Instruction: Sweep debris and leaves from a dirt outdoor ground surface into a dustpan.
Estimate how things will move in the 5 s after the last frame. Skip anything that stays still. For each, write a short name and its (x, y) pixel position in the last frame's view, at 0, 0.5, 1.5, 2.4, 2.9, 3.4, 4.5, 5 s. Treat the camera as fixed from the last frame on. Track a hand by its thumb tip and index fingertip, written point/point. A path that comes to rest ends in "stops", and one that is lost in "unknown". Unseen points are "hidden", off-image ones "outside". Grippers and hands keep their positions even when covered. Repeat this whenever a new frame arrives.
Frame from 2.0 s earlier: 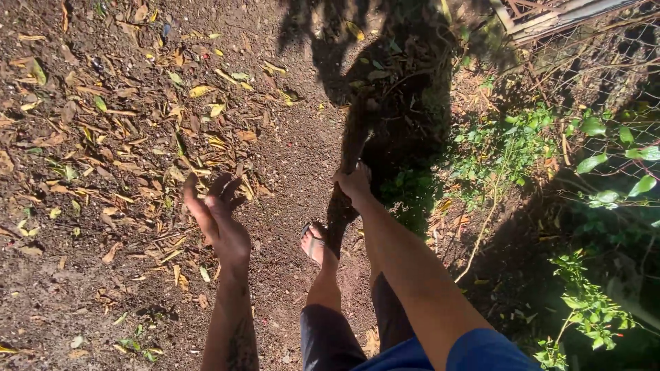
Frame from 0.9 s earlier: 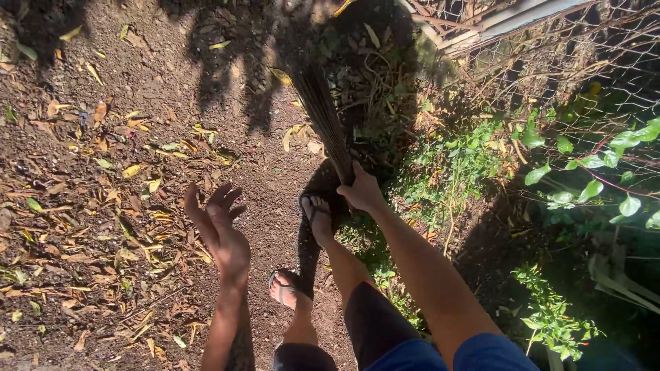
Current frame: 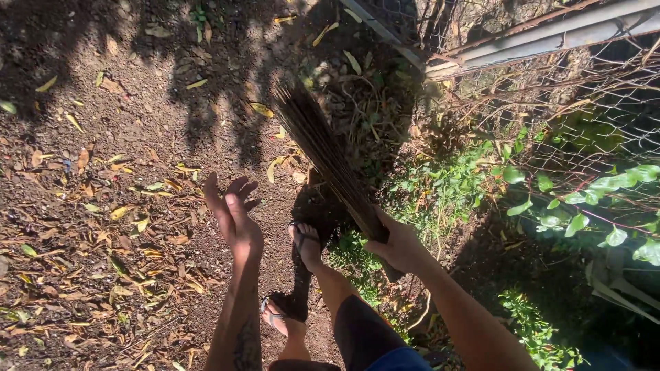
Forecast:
brown stick broom: (333, 173) (324, 161) (288, 158) (333, 103) (311, 83) (310, 68) (261, 118) (287, 127)
left hand: (227, 196)/(211, 173) (207, 195)/(193, 172) (140, 251)/(134, 223) (170, 195)/(156, 175) (196, 155)/(183, 141) (152, 178)/(137, 164) (142, 207)/(128, 191) (139, 216)/(121, 199)
right hand: (366, 244)/(376, 202) (346, 208)/(354, 182) (297, 207)/(313, 189) (329, 147)/(341, 135) (318, 138)/(332, 119) (306, 121)/(319, 110) (303, 180)/(309, 147) (326, 189)/(332, 161)

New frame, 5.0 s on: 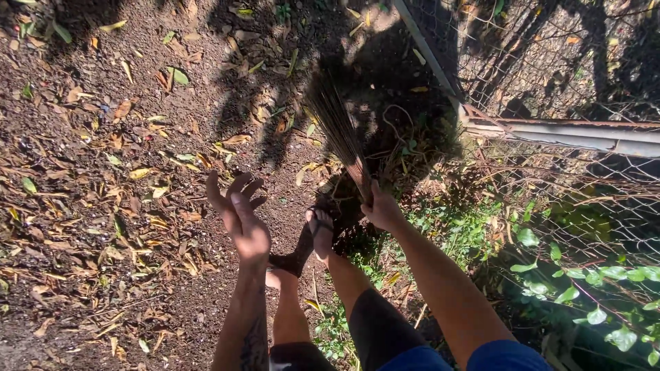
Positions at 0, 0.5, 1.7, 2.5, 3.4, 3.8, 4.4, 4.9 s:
brown stick broom: (343, 139) (314, 144) (305, 211) (346, 243) (305, 240) (224, 238) (82, 243) (196, 216)
left hand: (229, 194)/(212, 172) (224, 195)/(211, 172) (186, 266)/(182, 229) (235, 281)/(239, 282) (221, 302)/(229, 294) (154, 309)/(163, 295) (85, 334)/(102, 316) (87, 330)/(106, 310)
right hand: (364, 207)/(375, 183) (344, 214)/(355, 182) (300, 259)/(318, 235) (326, 287)/(336, 275) (289, 289)/(308, 270) (249, 315)/(256, 282) (149, 312)/(157, 291) (188, 251)/(195, 248)

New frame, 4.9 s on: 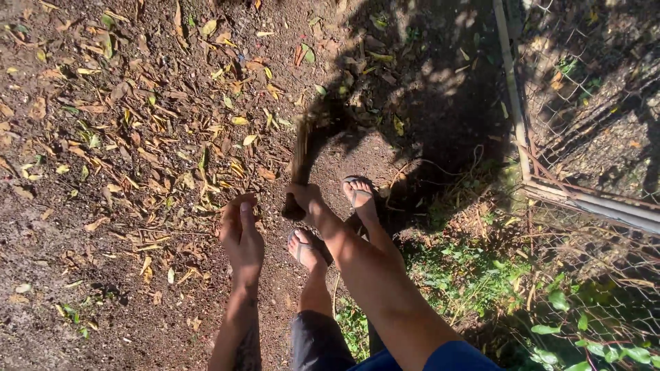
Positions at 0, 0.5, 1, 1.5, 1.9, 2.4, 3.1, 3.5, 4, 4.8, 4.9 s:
brown stick broom: (301, 163) (382, 137) (357, 120) (343, 127) (414, 89) (371, 43) (438, 69) (391, 63) (439, 64) (371, 42) (404, 56)
left hand: (244, 205)/(254, 198) (293, 154)/(297, 148) (326, 143)/(333, 139) (321, 135)/(327, 129) (306, 120)/(312, 112) (309, 102)/(313, 94) (336, 97)/(332, 89) (371, 81)/(363, 80) (342, 89)/(341, 86) (323, 94)/(322, 93) (308, 96)/(309, 96)
right hand: (285, 189)/(287, 190) (373, 183)/(377, 181) (367, 162)/(364, 166) (342, 167)/(343, 169) (384, 134)/(388, 133) (376, 110)/(380, 101) (434, 131)/(454, 115) (408, 127)/(415, 114) (423, 102)/(431, 111) (371, 116)/(384, 96) (376, 100)/(384, 94)

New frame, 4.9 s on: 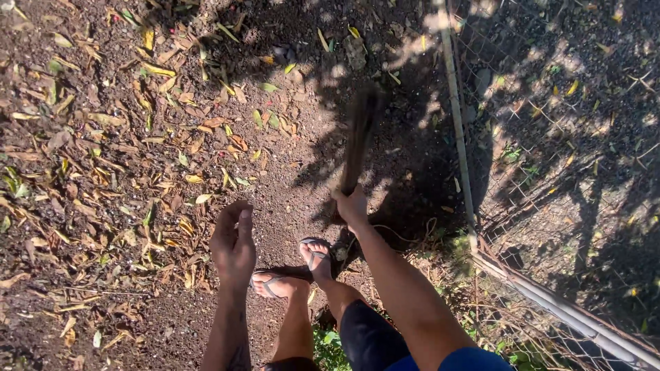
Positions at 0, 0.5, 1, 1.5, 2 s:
brown stick broom: (357, 149) (309, 164) (206, 163) (255, 172) (137, 216)
left hand: (246, 212)/(249, 206) (201, 238)/(207, 227) (156, 278)/(167, 263) (135, 323)/(148, 303) outside/(84, 351)
right hand: (327, 190)/(337, 181) (295, 219)/(304, 208) (229, 232)/(242, 215) (258, 206)/(279, 192) (179, 264)/(198, 255)

